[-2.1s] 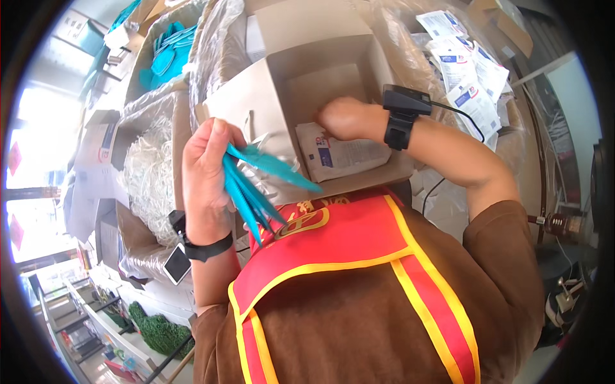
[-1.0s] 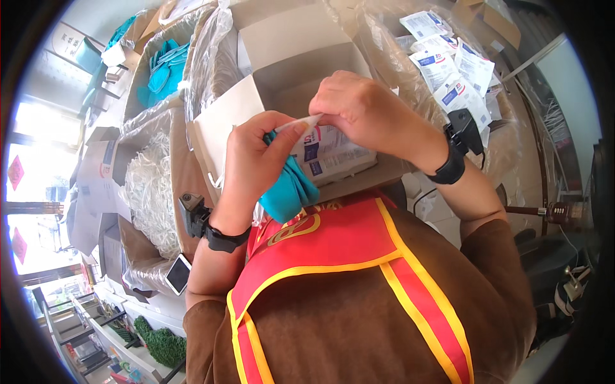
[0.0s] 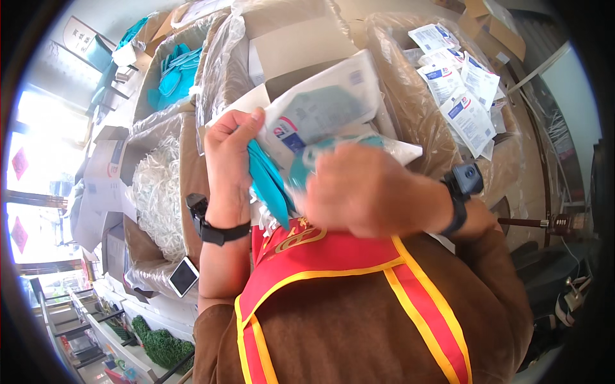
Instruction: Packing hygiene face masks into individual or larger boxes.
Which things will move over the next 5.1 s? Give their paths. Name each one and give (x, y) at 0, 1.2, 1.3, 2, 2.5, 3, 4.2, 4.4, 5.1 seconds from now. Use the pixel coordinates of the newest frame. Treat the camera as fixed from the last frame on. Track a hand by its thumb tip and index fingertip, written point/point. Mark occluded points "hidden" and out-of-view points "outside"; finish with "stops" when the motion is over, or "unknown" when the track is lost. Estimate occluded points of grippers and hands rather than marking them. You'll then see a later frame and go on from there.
stack of teal face masks: (269, 182) (250, 184) (247, 180) (276, 236) (280, 223) (244, 203) (311, 189) (312, 179) (250, 181)
white printed mask packets: (327, 120) (333, 137) (350, 130) (333, 196) (336, 175) (349, 142) (406, 99) (411, 96) (363, 125)
teal face mask: (322, 110) hidden hidden hidden hidden (248, 86) hidden hidden hidden
teal face mask: (322, 156) (332, 102) (345, 100) hidden hidden hidden (301, 103) (304, 102) (305, 135)
left hand: (258, 112)/(257, 124) (253, 123)/(252, 117) (248, 124)/(246, 115) (320, 182)/(322, 155) (304, 168)/(312, 143) (220, 138)/(220, 130) (328, 141)/(302, 127) (312, 133)/(300, 128) (270, 126)/(274, 127)
right hand: (332, 214)/(328, 211) (368, 150)/(372, 148) (369, 137)/(372, 136) (314, 145)/(310, 142) (320, 134)/(315, 128) (376, 104)/(382, 102) (362, 61)/(346, 76) (367, 64)/(350, 78) (396, 89)/(382, 63)

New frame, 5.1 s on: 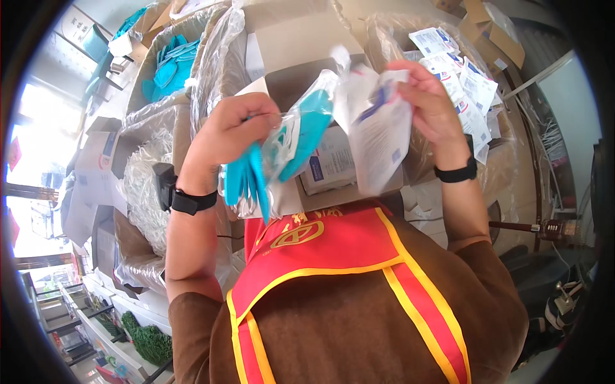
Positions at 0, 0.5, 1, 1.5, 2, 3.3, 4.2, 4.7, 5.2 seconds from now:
stack of teal face masks: (247, 178) (266, 209) (256, 204) (234, 190) (263, 179) (316, 124) (285, 80) (273, 69) (272, 62)
white printed mask packets: (365, 125) (331, 138) (364, 143) (481, 80) (468, 121) stops
teal face mask: (306, 132) (294, 165) (296, 135) (271, 103) (328, 96) hidden hidden hidden hidden
left hand: (270, 122)/(274, 123) (289, 129)/(295, 117) (286, 147)/(278, 154) (236, 126)/(226, 144) (286, 115)/(275, 118) (261, 72)/(263, 64) (293, 131)/(285, 71) (294, 130)/(283, 64) (284, 90)/(272, 58)
right hand: (399, 91)/(386, 64) (344, 105)/(332, 84) (364, 99)/(367, 91) (495, 73)/(493, 71) (432, 58)/(430, 29) (342, 124)/(319, 68) (326, 99)/(288, 30) (330, 96)/(279, 15) (299, 124)/(277, 84)

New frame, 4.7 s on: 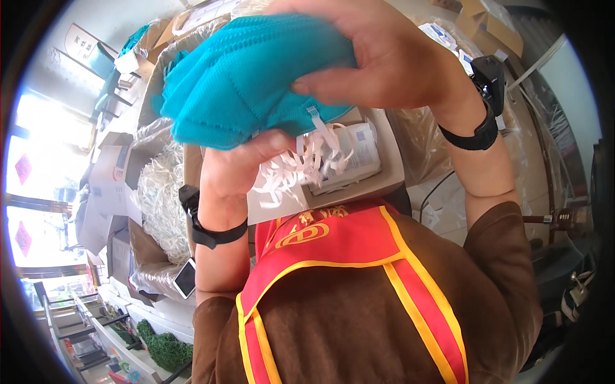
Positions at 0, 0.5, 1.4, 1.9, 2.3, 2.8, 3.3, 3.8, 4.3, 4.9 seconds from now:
stack of teal face masks: (258, 82) (262, 74) (184, 117) (303, 193) (316, 203) (331, 213) (327, 201) (259, 207) (270, 213) (301, 224)
left hand: (282, 133)/(272, 75) (274, 98)/(262, 70) (154, 172)/(193, 136) (271, 198)/(290, 166) (274, 207)/(284, 190) (283, 208)/(294, 194) (281, 206)/(297, 177) (226, 202)/(230, 180) (246, 215)/(259, 187) (268, 212)/(294, 202)
right hand: (304, 99)/(252, 36) (292, 128)/(270, 94) (319, 159)/(322, 164) (336, 137)/(332, 130) (335, 148)/(340, 142) (342, 170)/(323, 161) (338, 164)/(334, 154) (410, 197)/(425, 187) (376, 105)/(370, 123) (314, 175)/(307, 171)

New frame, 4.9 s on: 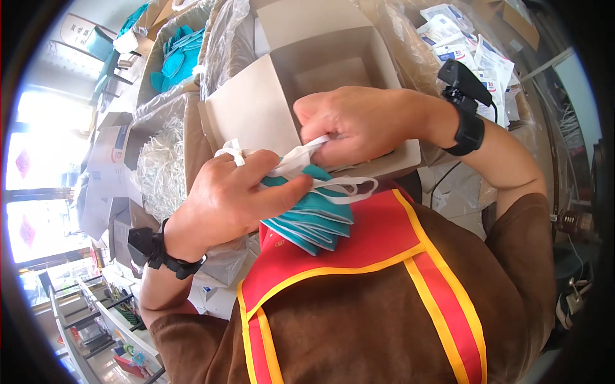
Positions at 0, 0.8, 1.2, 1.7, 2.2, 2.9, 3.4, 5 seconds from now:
stack of teal face masks: (309, 209) (320, 213) (323, 203) (242, 183) (276, 196) (287, 197) (257, 178) (209, 174)
left hand: (273, 196)/(302, 186) (282, 197)/(307, 181) (285, 188)/(303, 161) (221, 195)/(226, 168) (249, 204)/(268, 192) (261, 202)/(287, 194) (224, 179)/(230, 149) (180, 186)/(178, 149)
right hand: (325, 155)/(317, 149) (321, 170)/(332, 182) (342, 155)/(354, 148) (448, 177)/(460, 180) (397, 88)/(392, 107) (304, 177)/(309, 168) (382, 160)/(399, 180) (318, 105)/(312, 127)

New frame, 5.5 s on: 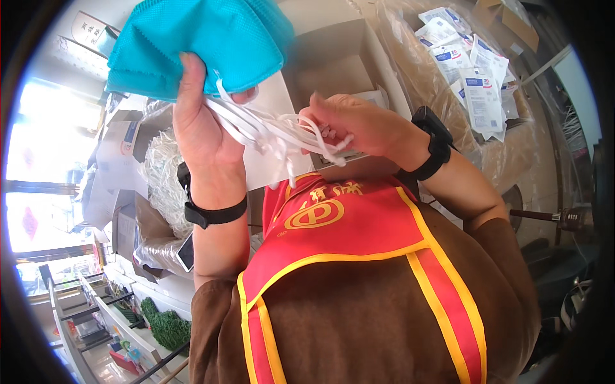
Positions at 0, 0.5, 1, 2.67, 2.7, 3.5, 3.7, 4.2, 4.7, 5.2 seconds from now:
stack of teal face masks: (202, 46) (179, 56) (198, 48) (213, 54) (204, 54) (220, 104) (308, 163) (263, 178) (200, 155) (196, 164)
left hand: (180, 59)/(203, 33) (157, 79)/(181, 58) (163, 71)/(186, 38) (173, 60)/(195, 26) (168, 64)/(191, 29) (188, 118)/(205, 88) (275, 164)/(283, 125) (244, 192)/(235, 160) (196, 163)/(198, 135) (210, 147)/(219, 119)
right hand: (309, 102)/(306, 139) (324, 128)/(329, 149) (314, 148)/(307, 168) (296, 158)/(293, 166) (299, 155)/(298, 165) (332, 124)/(336, 134) (333, 124)/(338, 124) (428, 177)/(443, 163) (399, 98)/(400, 123) (312, 117)/(310, 135)

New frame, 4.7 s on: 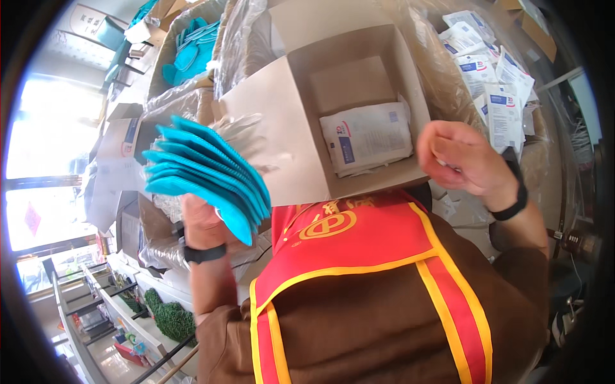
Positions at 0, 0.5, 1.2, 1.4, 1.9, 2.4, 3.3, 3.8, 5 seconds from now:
stack of teal face masks: (207, 178) (203, 188) (239, 104) (171, 97) (141, 113) (258, 197) (320, 186) (328, 189) (333, 191)
left hand: (203, 188)/(202, 153) (217, 172)/(225, 136) (197, 131)/(230, 94) (172, 119)/(187, 74) (171, 131)/(171, 61) (229, 175)/(231, 142) (290, 185)/(309, 175) (297, 190)/(314, 181) (290, 189)/(310, 178)
right hand: (434, 139)/(430, 164) (336, 153)/(332, 171) (304, 167)/(306, 184) (326, 167)/(341, 178) (284, 185)/(269, 169) (360, 144)/(374, 166) (407, 105)/(416, 135) (333, 124)/(333, 121) (388, 158)/(400, 168)

